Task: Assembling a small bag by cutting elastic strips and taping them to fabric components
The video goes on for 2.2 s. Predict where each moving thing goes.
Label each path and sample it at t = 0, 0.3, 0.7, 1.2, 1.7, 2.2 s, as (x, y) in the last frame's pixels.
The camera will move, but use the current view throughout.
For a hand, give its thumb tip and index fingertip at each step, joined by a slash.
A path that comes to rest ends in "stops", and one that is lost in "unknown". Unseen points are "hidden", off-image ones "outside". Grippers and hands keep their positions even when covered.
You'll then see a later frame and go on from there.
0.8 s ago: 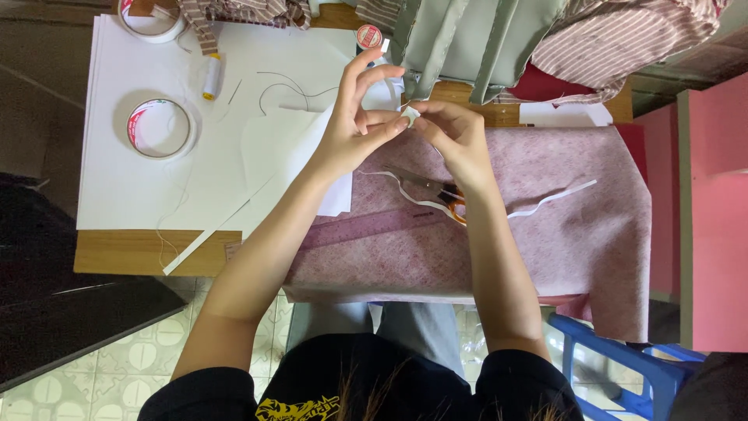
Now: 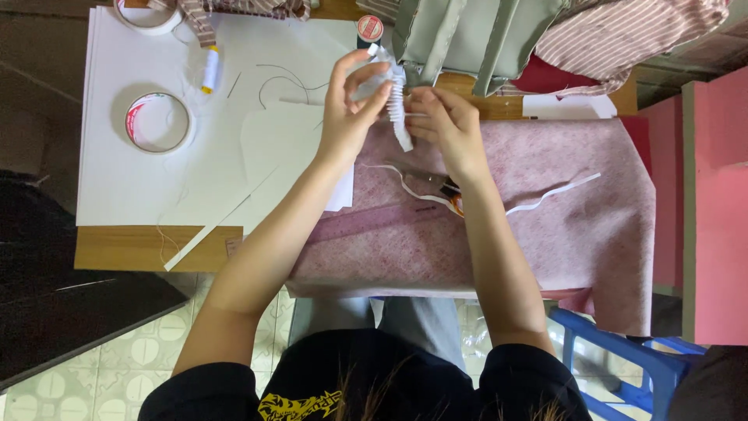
white pleated strip: (397, 111) (380, 96) (383, 93) (403, 96) (410, 99) (414, 99)
small piece of white tape: (373, 49) (346, 38) (341, 33) (376, 34) (377, 35) (409, 59)
left hand: (390, 89)/(373, 56) (367, 73)/(347, 45) (368, 76)/(342, 42) (400, 100)/(373, 45) (407, 106)/(374, 43) (414, 112)/(408, 70)
right hand: (422, 98)/(411, 91) (388, 140)/(385, 115) (390, 130)/(389, 115) (407, 115)/(404, 98) (423, 105)/(409, 91) (421, 106)/(418, 91)

